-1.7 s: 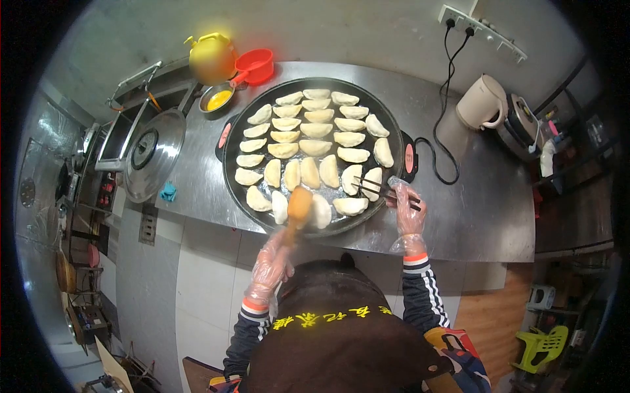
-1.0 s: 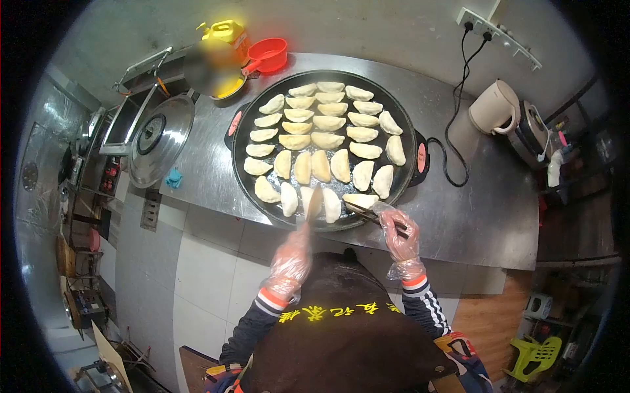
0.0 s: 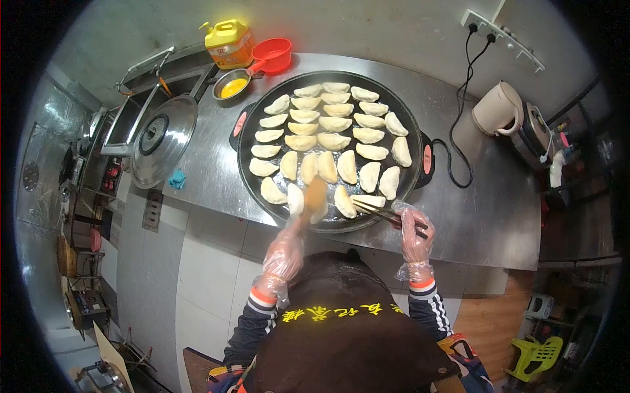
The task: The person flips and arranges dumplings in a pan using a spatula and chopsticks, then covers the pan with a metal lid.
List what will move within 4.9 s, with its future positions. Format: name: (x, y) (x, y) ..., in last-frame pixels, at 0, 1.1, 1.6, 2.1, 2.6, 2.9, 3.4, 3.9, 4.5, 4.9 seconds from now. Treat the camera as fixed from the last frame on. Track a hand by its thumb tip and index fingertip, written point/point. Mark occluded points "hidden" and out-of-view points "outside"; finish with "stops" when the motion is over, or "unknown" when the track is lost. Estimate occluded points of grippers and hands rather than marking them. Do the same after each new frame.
wooden spatula: (310, 206) (322, 211) (290, 213) (295, 215) (290, 210) (295, 214) (295, 210) (296, 212) (268, 205) (277, 207)
pair of dark chopsticks: (388, 216) (379, 210) (357, 229) (349, 236) (351, 212) (352, 219) (351, 205) (351, 213) (332, 220) (326, 220)
left hand: (298, 238)/(299, 220) (306, 243)/(308, 224) (277, 246)/(282, 228) (283, 243)/(288, 230) (274, 239)/(278, 223) (282, 240)/(288, 224) (279, 237)/(282, 222) (280, 238)/(284, 222) (258, 237)/(263, 221) (269, 231)/(271, 219)
right hand: (406, 215)/(403, 214) (394, 210)/(389, 209) (364, 226)/(365, 224) (355, 233)/(353, 231) (368, 208)/(364, 208) (369, 216)/(364, 217) (365, 202)/(361, 201) (368, 209)/(361, 208) (342, 219)/(342, 215) (332, 217)/(332, 216)

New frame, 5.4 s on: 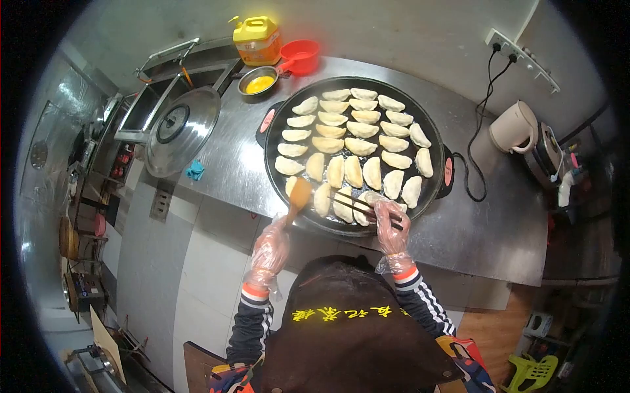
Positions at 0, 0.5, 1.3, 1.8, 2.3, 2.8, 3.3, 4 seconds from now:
pair of dark chopsticks: (367, 209) (362, 208) (358, 212) (358, 213) (379, 193) (370, 183) (369, 167) (367, 158)
left hand: (283, 233)/(285, 220) (291, 237)/(294, 223) (289, 233)/(293, 217) (289, 236)/(291, 222) (288, 235)/(289, 219) (284, 241)/(282, 226) (289, 243)/(290, 228) (282, 249)/(281, 233)
right hand: (377, 207)/(374, 206) (372, 206)/(372, 202) (370, 209)/(367, 209) (366, 217)/(371, 209) (390, 194)/(388, 192) (375, 188)/(380, 179) (377, 164)/(377, 162) (377, 156)/(376, 154)

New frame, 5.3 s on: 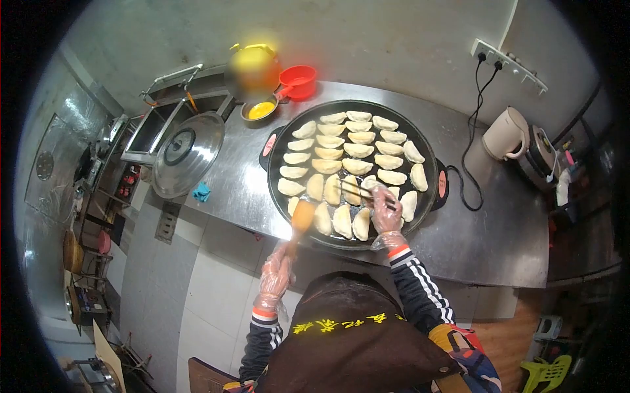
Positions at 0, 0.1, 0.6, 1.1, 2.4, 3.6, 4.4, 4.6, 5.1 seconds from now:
wooden spatula: (299, 226) (297, 227) (303, 226) (309, 226) (317, 226) (220, 160) (258, 114) (257, 110) (251, 99)
pair of dark chopsticks: (366, 195) (374, 190) (402, 192) (380, 200) (415, 185) (451, 213) (431, 308) (430, 317) (425, 314)
left hand: (288, 258)/(291, 245) (288, 257)/(287, 243) (291, 257)/(291, 245) (297, 258)/(296, 245) (303, 260)/(299, 245) (240, 175)/(244, 177) (269, 132)/(275, 135) (264, 129)/(271, 132) (258, 119)/(266, 120)
right hand: (375, 192)/(374, 190) (385, 188)/(384, 185) (402, 194)/(405, 185) (386, 199)/(390, 197) (426, 182)/(426, 180) (476, 231)/(467, 229) (438, 340)/(433, 331) (433, 348)/(430, 339) (426, 345)/(423, 336)

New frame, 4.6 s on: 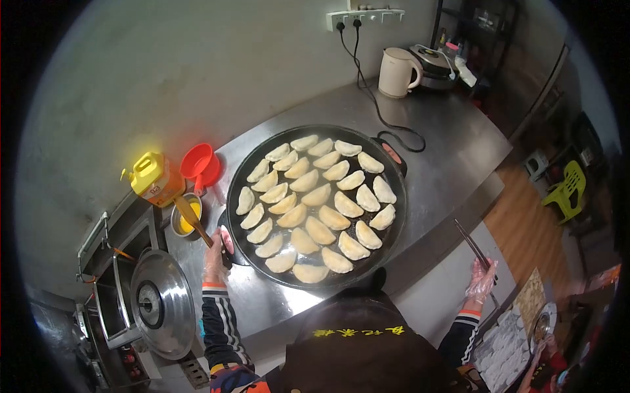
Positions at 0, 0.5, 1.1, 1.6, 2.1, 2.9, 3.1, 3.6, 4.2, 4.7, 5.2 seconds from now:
wooden spatula: (194, 220) (183, 214) (182, 214) (186, 219) (196, 227) (441, 198) (438, 200) (426, 183) (419, 174) stops
pair of dark chopsticks: (472, 247) (466, 249) (468, 251) (467, 247) (468, 237) (462, 158) (464, 166) (418, 150) (318, 148) (324, 158) (326, 150)
left hand: (216, 233)/(221, 229) (207, 228)/(211, 223) (209, 226)/(215, 223) (211, 231)/(216, 227) (218, 234)/(223, 235) (434, 227)/(427, 216) (436, 222)/(428, 215) (432, 214)/(421, 197) (350, 351)/(347, 348) (358, 353)/(362, 354) (360, 349)/(363, 353)
right hand: (497, 261)/(487, 258) (489, 264)/(480, 262) (491, 266)/(481, 264) (490, 262)/(479, 260) (495, 252)/(483, 250) (489, 167)/(478, 168) (486, 166)/(476, 170) (436, 139)/(428, 144) (324, 135)/(321, 138) (329, 152)/(327, 152) (327, 146)/(330, 144)

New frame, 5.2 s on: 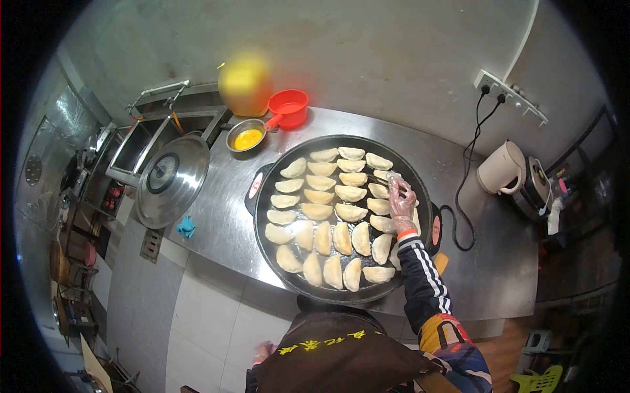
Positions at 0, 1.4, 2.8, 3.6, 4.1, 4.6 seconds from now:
pair of dark chopsticks: (386, 184) (376, 194) (376, 212) (344, 214) (347, 214) (345, 198)
right hand: (390, 182)/(394, 182) (384, 194)/(384, 186) (383, 213)/(385, 203) (354, 214)/(353, 209) (358, 216)/(359, 207) (352, 206)/(353, 196)

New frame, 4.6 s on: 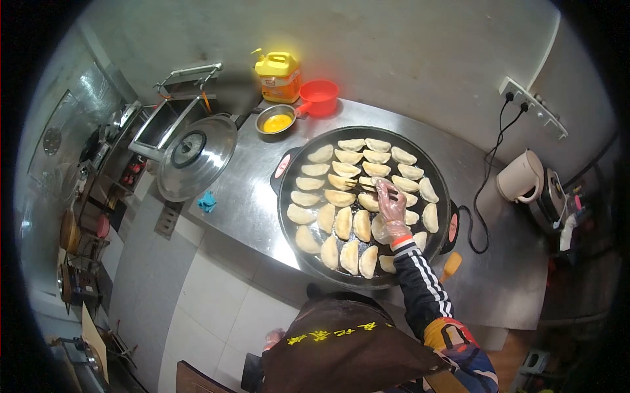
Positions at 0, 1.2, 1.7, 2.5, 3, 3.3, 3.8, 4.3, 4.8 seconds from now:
pair of dark chopsticks: (369, 186) (368, 187) (433, 197) (488, 270) (480, 280) (473, 279) (468, 275) (469, 267) (456, 282)
left hand: (286, 333)/(284, 333) (285, 328)/(282, 327) (283, 326)/(281, 328) (305, 318)/(305, 316) (303, 322)/(306, 321) (306, 325)/(306, 325) (302, 321)/(303, 321) (277, 295)/(276, 290) (231, 228)/(229, 221)
right hand: (375, 193)/(376, 184) (380, 183)/(378, 183) (463, 205)/(452, 204) (487, 278)/(485, 273) (474, 288)/(475, 283) (463, 291)/(466, 285) (454, 295)/(456, 287) (456, 295)/(457, 284) (479, 264)/(486, 252)

